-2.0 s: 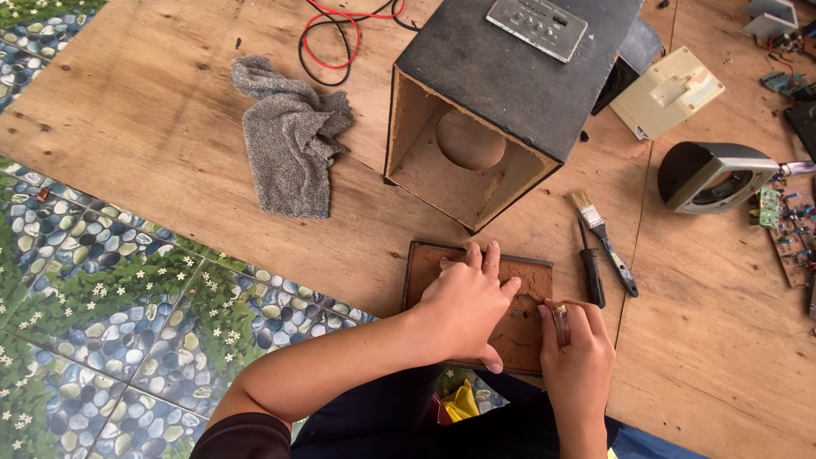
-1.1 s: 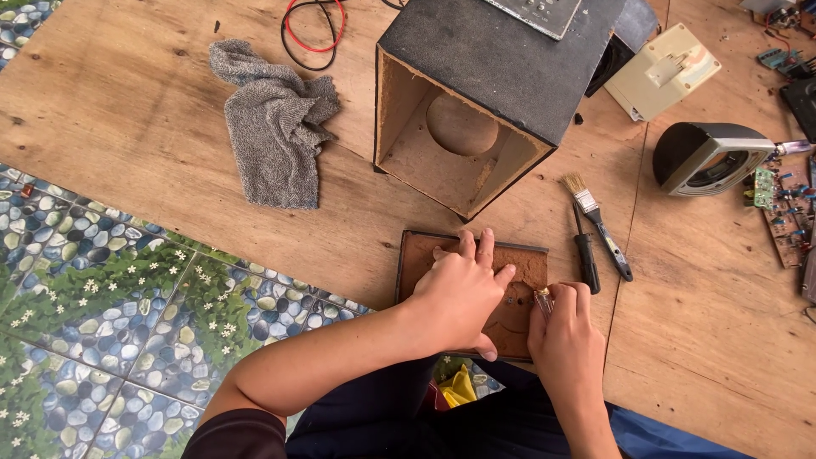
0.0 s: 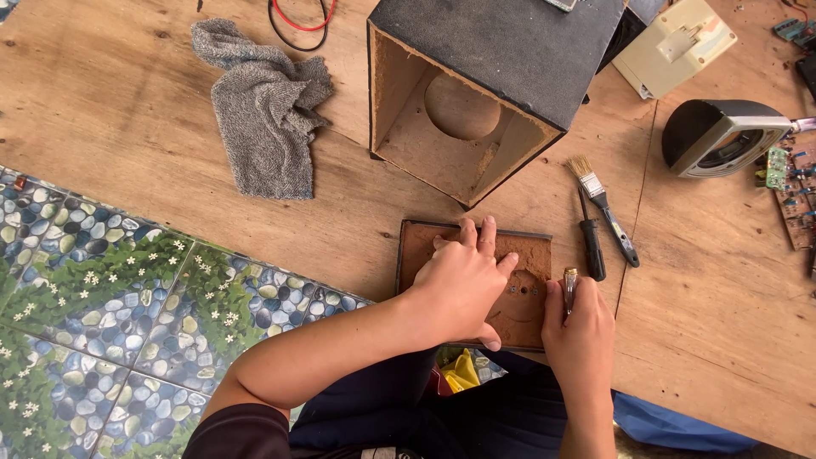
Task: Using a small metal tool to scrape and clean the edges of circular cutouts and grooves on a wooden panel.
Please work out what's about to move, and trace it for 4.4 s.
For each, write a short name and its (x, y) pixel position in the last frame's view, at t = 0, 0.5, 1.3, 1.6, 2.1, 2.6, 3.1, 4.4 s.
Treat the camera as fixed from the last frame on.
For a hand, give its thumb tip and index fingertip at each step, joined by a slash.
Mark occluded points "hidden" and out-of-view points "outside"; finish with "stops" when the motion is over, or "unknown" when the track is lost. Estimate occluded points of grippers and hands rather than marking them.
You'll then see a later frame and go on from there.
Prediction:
brown wooden speaker panel with black port tube: (474, 286) (470, 281) (470, 283) (470, 283) (455, 281) (434, 284) (433, 287) (485, 285)
small clear-handled screwdriver: (569, 292) (612, 318) (574, 309) (593, 311) (640, 355) (656, 363) (658, 368) (649, 299)
left hand: (496, 353)/(513, 252) (491, 351)/(511, 260) (495, 354)/(512, 261) (496, 348)/(517, 258) (483, 335)/(497, 255) (455, 333)/(470, 258) (457, 339)/(472, 257) (511, 334)/(526, 260)
right hand: (555, 285)/(568, 310) (594, 292)/(572, 323) (546, 296)/(550, 284) (561, 295)/(570, 312) (662, 321)/(638, 316) (685, 334)/(655, 321) (688, 338)/(658, 327) (729, 323)/(645, 319)

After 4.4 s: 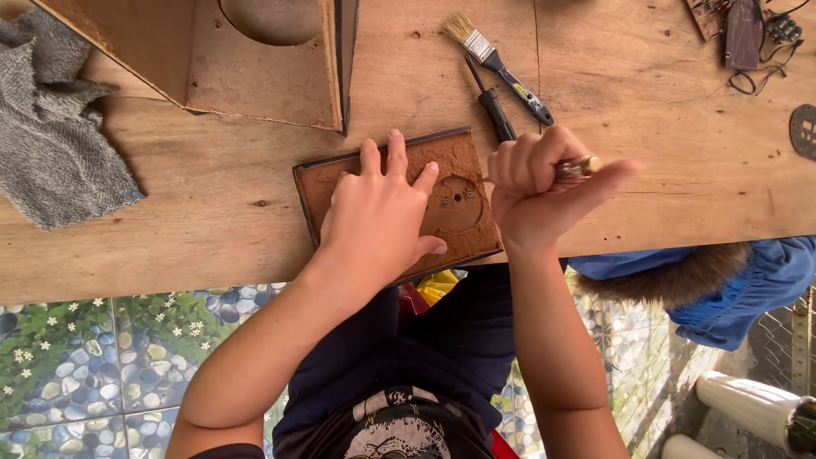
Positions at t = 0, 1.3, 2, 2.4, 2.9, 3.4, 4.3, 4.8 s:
small clear-handled screwdriver: (551, 172) (534, 147) (534, 150) (551, 150) (538, 143) (563, 133) (561, 196) (545, 195)
right hand: (635, 171)/(554, 194) (585, 119)/(526, 170) (586, 120)/(522, 170) (594, 118)/(530, 167) (582, 114)/(523, 169) (614, 108)/(546, 165) (621, 181)/(549, 211) (603, 185)/(531, 211)

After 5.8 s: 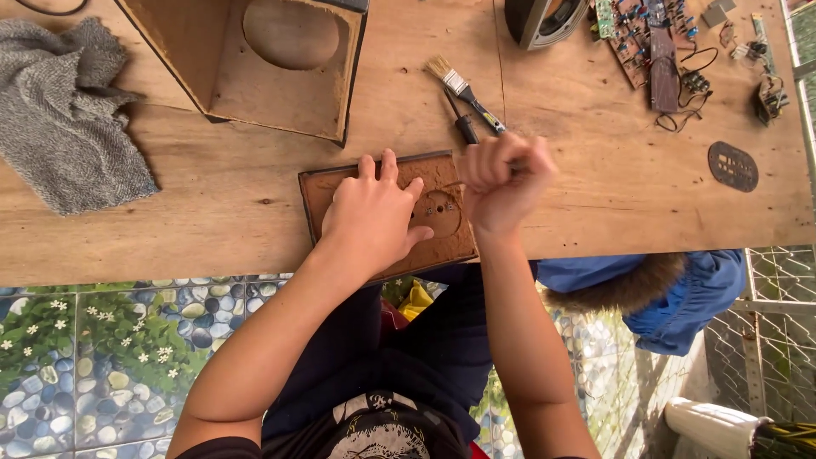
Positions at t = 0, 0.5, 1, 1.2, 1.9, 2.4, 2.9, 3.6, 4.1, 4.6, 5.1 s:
brown wooden speaker panel with black port tube: (386, 217) (389, 213) (389, 216) (388, 217) (267, 184) (368, 187) (373, 211) (385, 212) (393, 221) stops
small clear-handled screwdriver: (514, 164) (508, 162) (562, 204) (532, 247) (530, 247) (569, 295) (476, 233) (448, 227) (468, 225) stops
left hand: (427, 235)/(414, 185) (431, 237)/(417, 184) (414, 262)/(404, 176) (397, 231)/(376, 185) (272, 213)/(292, 202) (308, 210)/(311, 205) (381, 219)/(361, 202) (392, 224)/(382, 203) (389, 230)/(385, 211) stops
right hand: (548, 142)/(510, 183) (551, 141)/(514, 181) (602, 182)/(574, 207) (585, 221)/(537, 223) (567, 293)/(538, 250) (601, 326)/(582, 293) (473, 244)/(471, 229) (450, 238)/(457, 227) (469, 226)/(478, 238) (474, 231)/(482, 230) (485, 240)/(488, 234)

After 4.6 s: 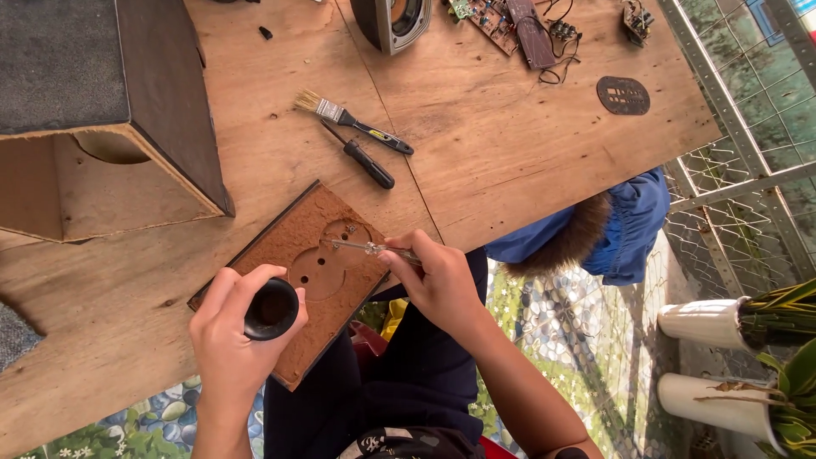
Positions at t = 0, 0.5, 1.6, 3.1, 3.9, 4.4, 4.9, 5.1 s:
brown wooden speaker panel with black port tube: (296, 283) (297, 284) (297, 284) (300, 287) (302, 289) (303, 291) (304, 299) (308, 297)
small clear-handled screwdriver: (377, 249) (378, 251) (380, 246) (389, 242) (389, 242) (391, 246) (387, 249) (403, 251)
right hand: (384, 258)/(394, 252) (395, 265)/(398, 256) (397, 260)/(401, 246) (403, 253)/(412, 246) (405, 253)/(412, 243) (405, 256)/(416, 251) (404, 255)/(417, 258) (412, 259)/(416, 253)

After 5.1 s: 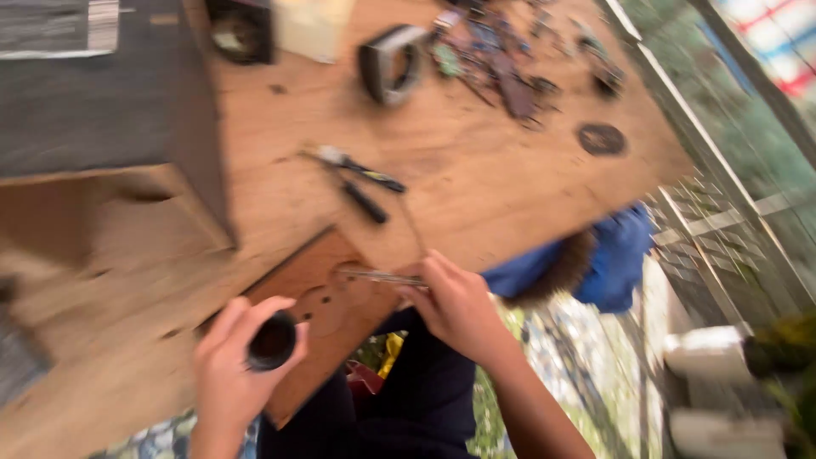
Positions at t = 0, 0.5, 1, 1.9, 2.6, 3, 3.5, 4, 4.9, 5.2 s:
brown wooden speaker panel with black port tube: (303, 324) (307, 317) (301, 296) (311, 353) (305, 342) (307, 342) (303, 342) (303, 347) stops
small clear-handled screwdriver: (393, 279) (400, 290) (414, 317) (392, 304) (373, 318) (383, 321) (379, 326) (382, 331) (373, 326) (372, 325)
left hand: (302, 323)/(292, 303) (294, 314)/(285, 299) (280, 301)/(271, 278) (312, 347)/(296, 329) (307, 340)/(292, 323) (307, 342)/(292, 323) (311, 343)/(293, 319) (305, 348)/(295, 320) (304, 356)/(294, 326) (304, 356)/(293, 323)
right hand: (401, 286)/(405, 281) (406, 303)/(407, 289) (429, 330)/(429, 316) (404, 307)/(409, 301) (382, 325)/(390, 317) (394, 329)/(404, 325) (387, 335)/(397, 333) (385, 338)/(392, 333) (377, 335)/(390, 331) (377, 334)/(390, 330)

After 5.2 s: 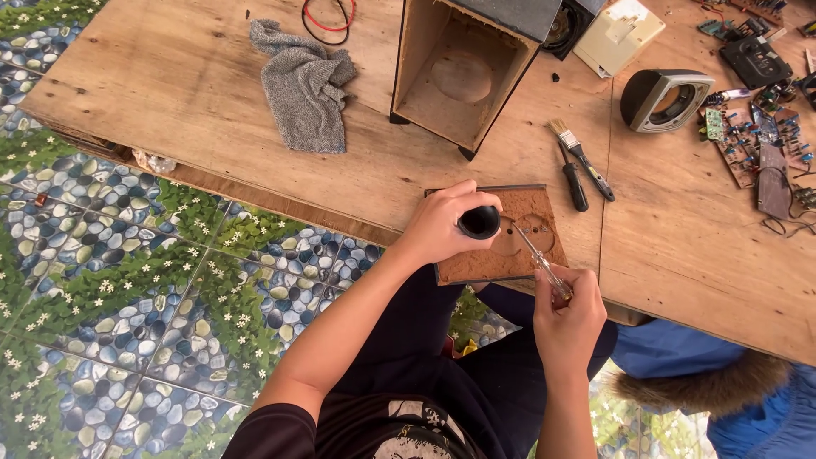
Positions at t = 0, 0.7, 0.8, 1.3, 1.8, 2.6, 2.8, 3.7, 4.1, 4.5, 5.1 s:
brown wooden speaker panel with black port tube: (495, 235) (496, 235) (497, 235) (496, 234) (498, 235) (497, 223) (501, 214) stops
right hand: (541, 272)/(554, 274) (530, 276)/(538, 286) (530, 276)/(538, 286) (529, 277)/(539, 287) (535, 274)/(546, 280) (554, 266)/(562, 265) (556, 269)/(563, 267) (558, 270)/(564, 268) (545, 278)/(556, 275) (547, 273)/(557, 274) (546, 267)/(553, 274)

